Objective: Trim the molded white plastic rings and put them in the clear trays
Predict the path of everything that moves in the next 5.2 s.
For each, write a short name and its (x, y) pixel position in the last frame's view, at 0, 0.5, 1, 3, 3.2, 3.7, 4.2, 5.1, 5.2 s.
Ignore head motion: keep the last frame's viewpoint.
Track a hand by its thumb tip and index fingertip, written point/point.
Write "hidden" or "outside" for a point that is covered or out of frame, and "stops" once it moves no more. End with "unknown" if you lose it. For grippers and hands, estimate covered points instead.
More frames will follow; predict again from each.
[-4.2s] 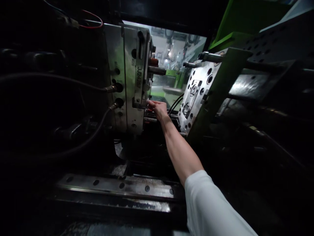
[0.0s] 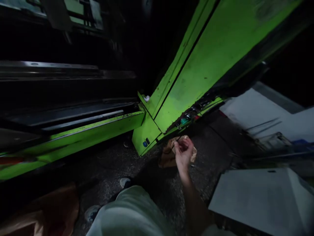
sliding machine door with window and black handle: hidden hidden (82, 27) outside stops
right hand: (174, 143)/(183, 139) (166, 125)/(187, 123) (167, 124)/(186, 123) unknown

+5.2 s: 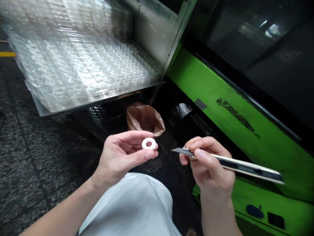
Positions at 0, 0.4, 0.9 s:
white plastic ring: (149, 144) (153, 156) (149, 161)
slim utility knife: (230, 164) (234, 188) (245, 199)
left hand: (157, 152)/(154, 135) (160, 164)/(158, 143) (156, 172)/(155, 148)
right hand: (195, 149)/(192, 151) (173, 177)/(159, 150) (181, 185)/(179, 181)

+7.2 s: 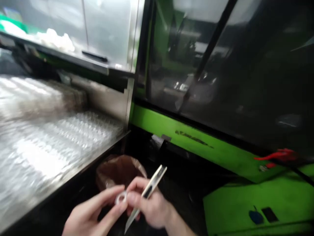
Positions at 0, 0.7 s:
white plastic ring: (121, 198) (94, 219)
slim utility knife: (146, 195) (140, 190)
left hand: (123, 208)/(123, 188) (104, 227)/(99, 208)
right hand: (127, 193)/(126, 196) (120, 200)/(127, 202)

